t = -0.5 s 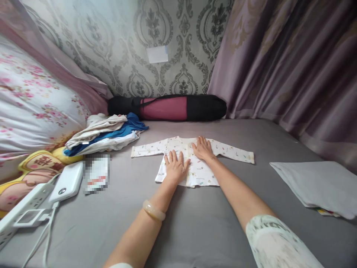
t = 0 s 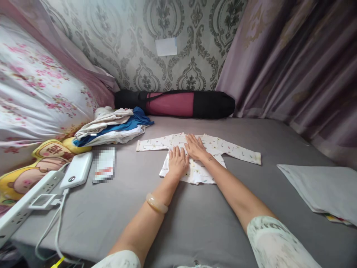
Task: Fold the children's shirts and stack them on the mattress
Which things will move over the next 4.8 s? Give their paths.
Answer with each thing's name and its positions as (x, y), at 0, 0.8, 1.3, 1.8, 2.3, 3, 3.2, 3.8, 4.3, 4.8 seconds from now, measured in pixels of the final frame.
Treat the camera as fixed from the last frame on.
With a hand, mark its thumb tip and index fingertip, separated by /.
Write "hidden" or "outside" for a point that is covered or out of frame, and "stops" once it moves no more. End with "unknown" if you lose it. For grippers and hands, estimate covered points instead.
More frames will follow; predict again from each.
left hand: (188, 156)/(183, 148) (188, 157)/(179, 148) (187, 155)/(177, 149) (202, 164)/(197, 154) (207, 172)/(201, 156) (209, 178)/(201, 157) (210, 179)/(201, 157) (210, 175)/(203, 160) (203, 134)/(205, 137) (202, 136)/(200, 139)

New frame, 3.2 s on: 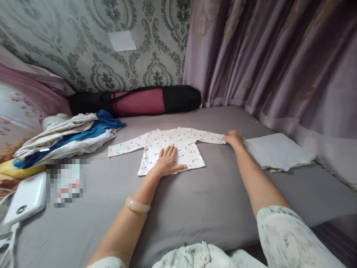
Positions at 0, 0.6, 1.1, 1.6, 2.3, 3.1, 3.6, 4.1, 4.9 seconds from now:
left hand: (187, 166)/(177, 148) (186, 162)/(180, 150) (174, 126)/(178, 129) (175, 128)/(174, 131) (163, 136)/(165, 131) (163, 138)/(166, 135) (163, 138)/(167, 136) (163, 138)/(166, 135) (164, 141)/(166, 134)
right hand: (225, 136)/(226, 137) (217, 131)/(216, 129) (187, 119)/(188, 114) (183, 121)/(182, 120) (188, 128)/(185, 128) (186, 130)/(183, 129) (191, 129)/(188, 129) (194, 126)/(190, 124) (180, 132)/(186, 128)

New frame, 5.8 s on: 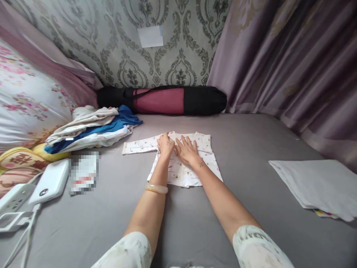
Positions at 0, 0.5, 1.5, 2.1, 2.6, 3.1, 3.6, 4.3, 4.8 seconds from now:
left hand: (168, 138)/(169, 133) (169, 137)/(170, 133) (186, 143)/(186, 137) (186, 143)/(181, 137) (184, 139)/(180, 134) (143, 141)/(142, 138) (128, 145)/(122, 146) (127, 133)/(127, 134) (131, 125)/(128, 126)
right hand: (176, 145)/(176, 139) (174, 147)/(175, 138) (192, 140)/(195, 133) (198, 139)/(204, 134) (192, 138)/(195, 132) (179, 145)/(180, 138) (178, 144)/(179, 137) (158, 146)/(162, 139) (156, 150)/(160, 135)

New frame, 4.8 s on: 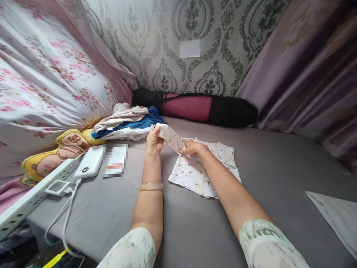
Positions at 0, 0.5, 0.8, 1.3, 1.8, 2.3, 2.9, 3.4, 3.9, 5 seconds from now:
left hand: (162, 126)/(159, 127) (177, 124)/(174, 124) (197, 130)/(195, 131) (184, 138)/(187, 135) (191, 148)/(191, 140) (195, 145)/(195, 138) (202, 151)/(200, 145) (200, 149)/(194, 141) stops
right hand: (178, 154)/(183, 140) (180, 152)/(182, 139) (209, 142)/(204, 145) (210, 149)/(208, 146) (217, 150)/(218, 143) (222, 150)/(220, 143) (204, 155)/(203, 147) (209, 152)/(211, 146) (212, 151)/(215, 145) (217, 150)/(222, 147)

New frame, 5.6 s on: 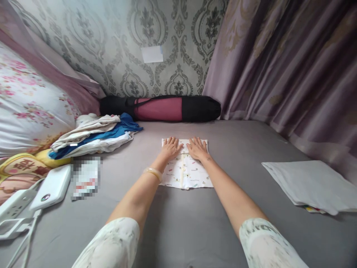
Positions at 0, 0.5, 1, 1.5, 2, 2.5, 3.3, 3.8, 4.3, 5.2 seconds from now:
white patterned children's shirt: (184, 162) (184, 162) (184, 162) (184, 162) (184, 162) (184, 162) (185, 164) (184, 162) (185, 159) (185, 147)
left hand: (182, 144)/(179, 139) (182, 148)/(177, 140) (175, 154)/(170, 143) (164, 155)/(164, 154) (169, 158)/(170, 150) (173, 163)/(172, 153) (157, 184)/(159, 188) (156, 180)/(159, 180) (157, 169)/(162, 168) (163, 142)/(166, 140)
right hand: (188, 144)/(190, 139) (188, 148)/(188, 140) (188, 156)/(186, 147) (190, 159)/(189, 150) (194, 158)/(194, 148) (201, 163)/(200, 153) (221, 187)/(213, 188) (218, 182)/(210, 182) (215, 171)/(208, 170) (207, 142)/(203, 140)

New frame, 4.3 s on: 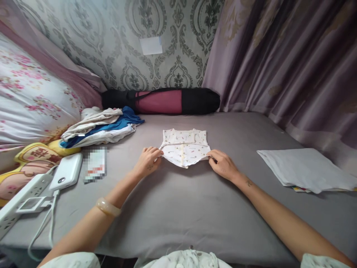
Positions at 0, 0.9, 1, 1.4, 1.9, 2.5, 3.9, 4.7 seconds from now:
white patterned children's shirt: (185, 147) (185, 137) stops
left hand: (159, 156)/(163, 156) (164, 132)/(167, 131) (165, 133)/(167, 132) (165, 132)/(165, 133) (163, 132)/(163, 133) (185, 139)/(185, 137) (183, 136)/(181, 131) (174, 137)/(169, 132)
right hand: (212, 157)/(205, 157) (206, 132)/(202, 130) (205, 133)/(202, 132) (205, 134)/(206, 131) (207, 133)/(208, 130) (189, 131)/(191, 132) (190, 136)/(190, 129) (196, 137)/(200, 132)

